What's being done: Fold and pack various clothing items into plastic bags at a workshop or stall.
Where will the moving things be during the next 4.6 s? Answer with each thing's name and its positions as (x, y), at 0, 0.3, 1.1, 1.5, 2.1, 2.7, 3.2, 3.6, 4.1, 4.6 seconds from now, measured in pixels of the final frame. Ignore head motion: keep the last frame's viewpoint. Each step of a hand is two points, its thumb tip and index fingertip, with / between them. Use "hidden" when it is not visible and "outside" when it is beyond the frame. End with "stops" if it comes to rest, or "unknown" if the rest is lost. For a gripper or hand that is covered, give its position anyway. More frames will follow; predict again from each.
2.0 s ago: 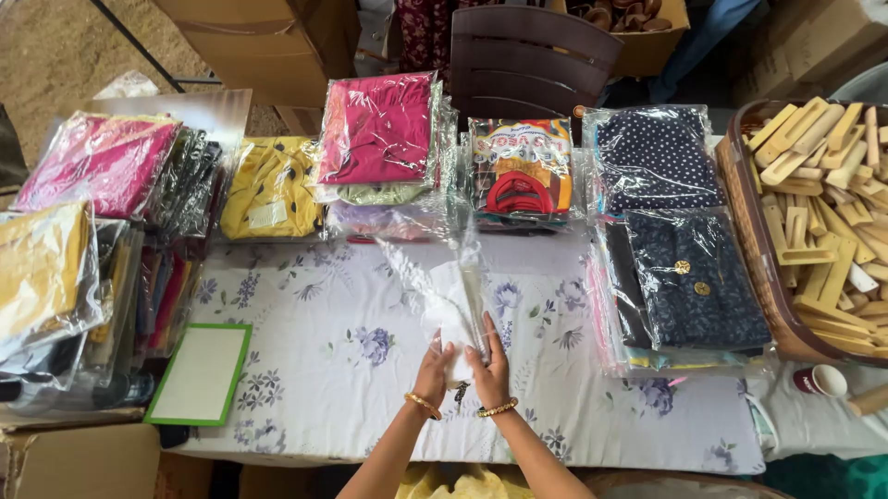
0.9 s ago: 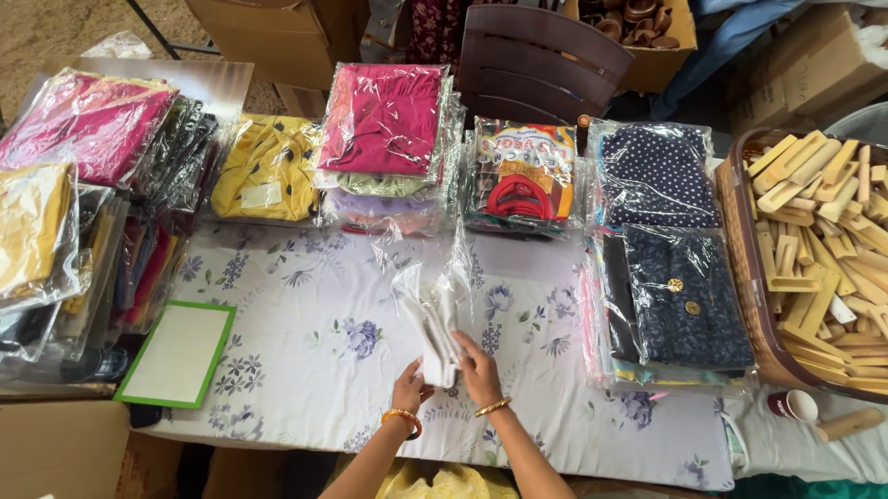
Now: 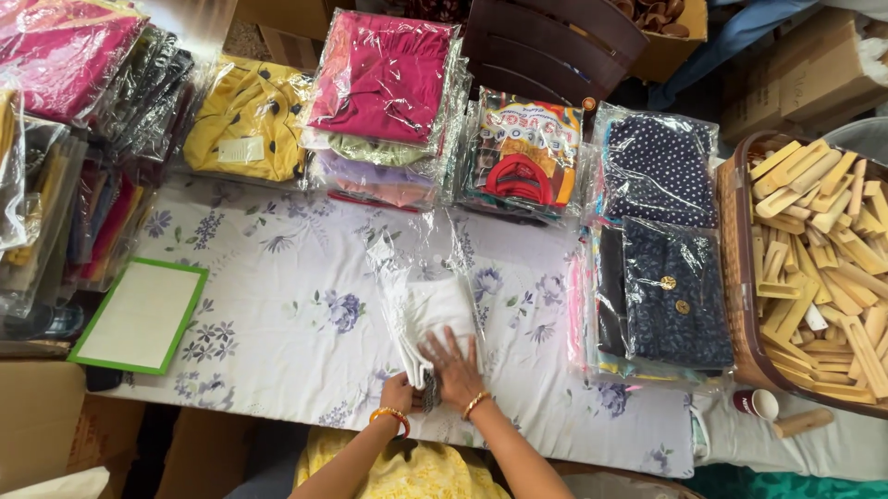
folded white shorts: (433, 319) (431, 301) (418, 278) (413, 265) (409, 278) (409, 278) (409, 278) (409, 278) (409, 279) (417, 300)
clear plastic bag: (426, 294) (426, 296) (421, 299) (421, 299) (428, 298) (418, 308) (410, 302) (411, 296) (410, 283) (417, 304)
left hand: (414, 383)/(423, 375) (419, 373)/(427, 380) (419, 374)/(428, 380) (420, 383)/(427, 389) (422, 384)/(430, 388) (400, 399)/(400, 404) (363, 369)/(390, 351) (376, 348)/(357, 331) (372, 337)/(370, 317) (372, 369)/(360, 355)
right hand: (436, 370)/(417, 340) (438, 343)/(419, 321) (423, 345)/(398, 319) (411, 326)/(392, 300) (414, 378)/(404, 351) (484, 372)/(476, 369) (473, 351)/(457, 347) (458, 340)/(464, 323) (458, 329)/(458, 314) (471, 350)/(477, 336)

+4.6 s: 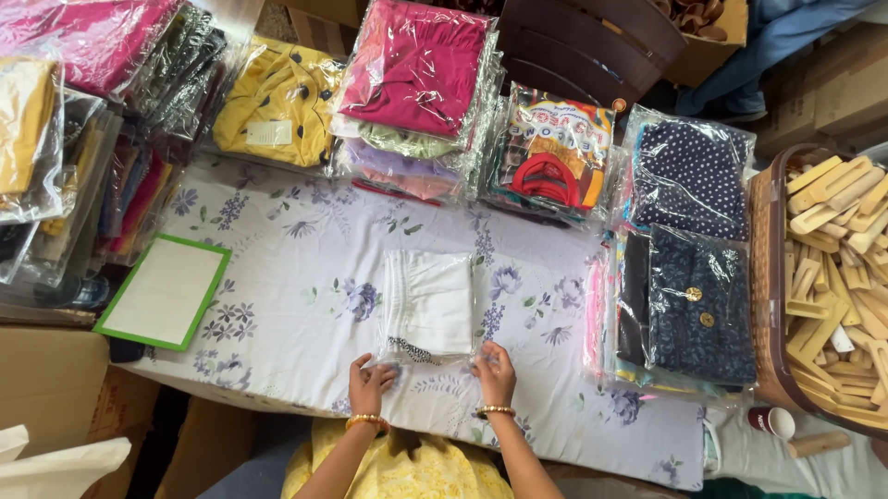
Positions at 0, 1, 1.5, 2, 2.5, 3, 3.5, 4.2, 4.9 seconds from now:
folded white shorts: (429, 304) (367, 293) outside outside outside outside stops
clear plastic bag: (429, 308) (369, 297) outside outside outside outside stops
left hand: (380, 370)/(368, 355) (351, 323)/(344, 321) outside outside (69, 173)/outside (15, 207)/(21, 159) (54, 204)/(4, 158) (361, 368)/(378, 347) (41, 381)/(14, 327)
right hand: (478, 356)/(485, 343) (446, 374)/(449, 358) (448, 367)/(448, 359) (455, 362)/(454, 361) (453, 357)/(452, 358) (453, 357)/(452, 357) (456, 356)/(455, 355) (562, 473)/(562, 471) (483, 387)/(494, 364)

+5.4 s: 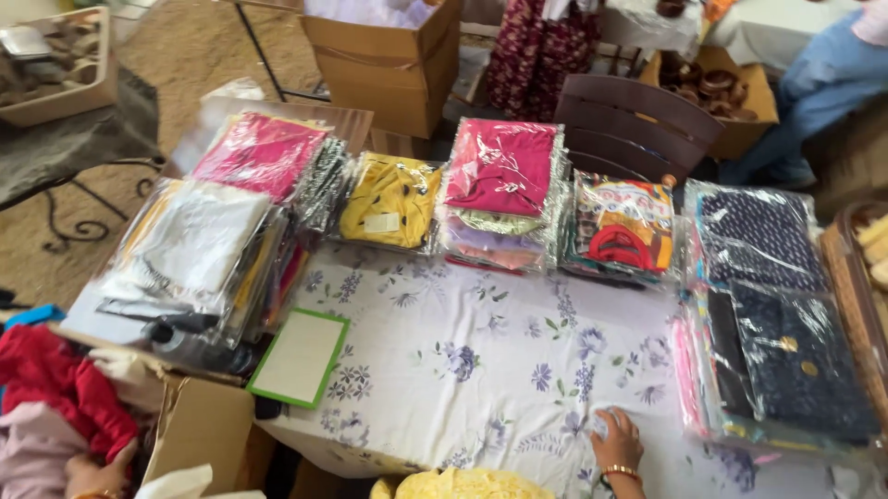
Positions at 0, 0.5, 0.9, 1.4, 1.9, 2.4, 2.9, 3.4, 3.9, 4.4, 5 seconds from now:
red printed T-shirt: (62, 385) (182, 364) (307, 341) (514, 365) (518, 374) (485, 383) (491, 378) (572, 353) (510, 294) (519, 412) (478, 354)
left hand: (142, 433)/(107, 439) (193, 417)/(196, 400) (351, 384)/(363, 374) (414, 306)/(426, 311) (467, 386)/(465, 371) (525, 383)/(539, 389) (534, 409)/(535, 392) (632, 353)/(633, 329) (438, 260)/(433, 237) (369, 278)/(366, 270) (397, 380)/(378, 364)
right hand: (590, 436)/(598, 412) (580, 439)/(591, 412) (577, 426)/(584, 403) (575, 430)/(587, 414) (633, 413)/(641, 410) (566, 414)/(570, 383) (548, 460)/(550, 422) (495, 402)/(501, 364) (705, 349)/(703, 339) (697, 386)/(691, 360) (613, 421)/(622, 410)

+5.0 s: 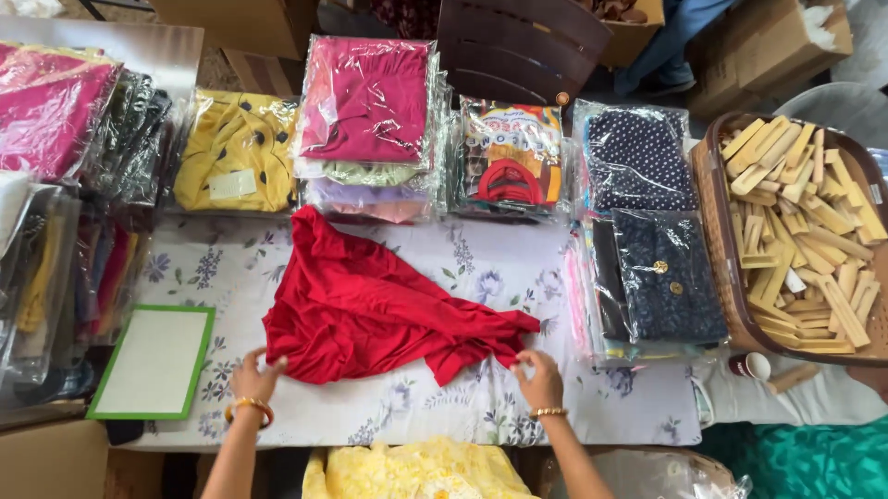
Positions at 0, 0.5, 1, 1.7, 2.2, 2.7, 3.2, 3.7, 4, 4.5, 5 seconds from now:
red printed T-shirt: (382, 312) (385, 305) (374, 295) (353, 356) (356, 355) (355, 354) (373, 350) (388, 333) (392, 264) (393, 384) (420, 320)
left hand: (290, 356)/(266, 342) (332, 364)/(333, 337) (247, 308)/(237, 306) (209, 319)/(206, 320) (217, 300)/(212, 303) (212, 304)/(208, 304) (242, 302)/(229, 306) (299, 308)/(293, 301) (220, 237)/(211, 237) (230, 292)/(223, 286) (192, 235)/(194, 232)
right hand: (512, 366)/(520, 354) (457, 364)/(476, 348) (529, 327)/(531, 326) (494, 427)/(486, 403) (521, 365)/(523, 351) (518, 388)/(505, 361) (530, 331)/(533, 328) (502, 328)/(502, 329) (610, 266)/(612, 267) (594, 303)/(588, 304) (655, 264)/(652, 260)

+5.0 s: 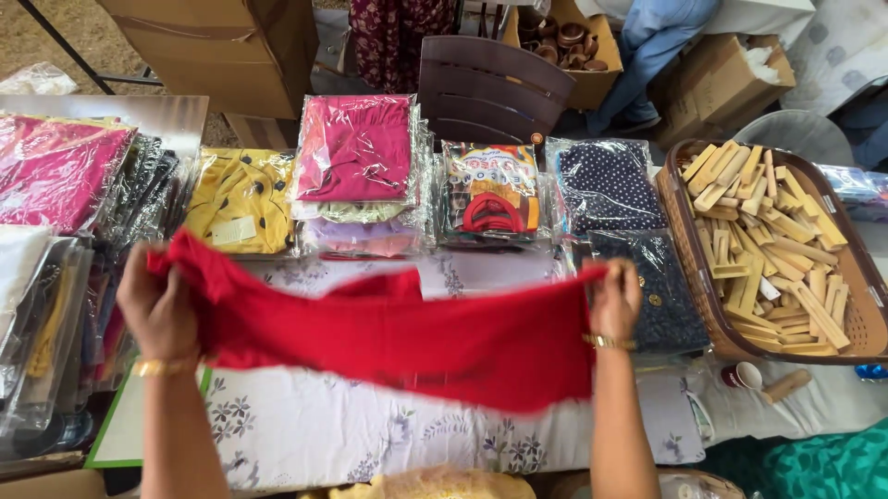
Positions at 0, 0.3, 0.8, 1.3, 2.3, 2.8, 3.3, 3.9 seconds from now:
red printed T-shirt: (395, 333) (389, 413) (403, 357) (391, 391) (398, 307) (398, 344) (401, 341) (397, 332)
left hand: (180, 266)/(181, 262) (188, 329)/(182, 316) (274, 246)/(262, 244) (283, 365)/(272, 367) (267, 354)/(258, 348) (277, 447)/(276, 426) (281, 409)/(286, 381) (270, 407)/(249, 394)
right hand: (613, 267)/(610, 264) (607, 311)/(603, 314) (541, 271)/(538, 274) (522, 363)/(530, 350) (535, 348)/(535, 338) (548, 406)/(540, 398) (531, 383)/(540, 377) (520, 374)/(529, 359)

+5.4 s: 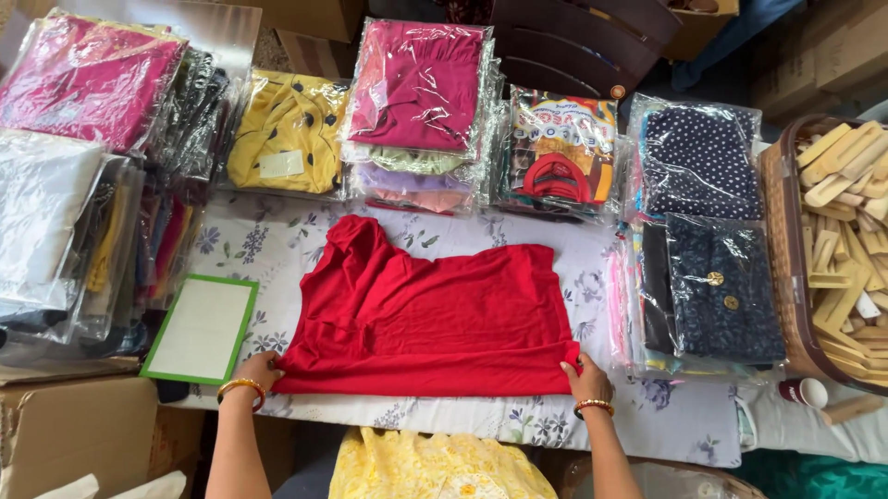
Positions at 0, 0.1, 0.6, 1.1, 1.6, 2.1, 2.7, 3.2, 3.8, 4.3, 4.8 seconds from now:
red printed T-shirt: (427, 319) (426, 318) (438, 316) (432, 316) (430, 333) (435, 329) (443, 311) (447, 288) (432, 302) (431, 336) (431, 339)
left hand: (283, 373)/(279, 361) (286, 356)/(281, 347) (352, 239)/(328, 212) (308, 241)/(317, 237) (320, 280)/(303, 280) (327, 284)/(302, 267) (311, 234)/(310, 231) (321, 203)/(316, 195) (287, 299)/(282, 280) (188, 235)/(178, 213) (210, 231)/(218, 191)
right hand: (561, 362)/(577, 357) (563, 360)/(575, 345) (537, 249)/(542, 232) (563, 287)/(559, 284) (538, 315)/(546, 297) (551, 327)/(550, 311) (586, 258)/(588, 257) (574, 238)/(578, 235) (597, 282)/(600, 278) (688, 265)/(696, 261) (688, 284)/(685, 279)

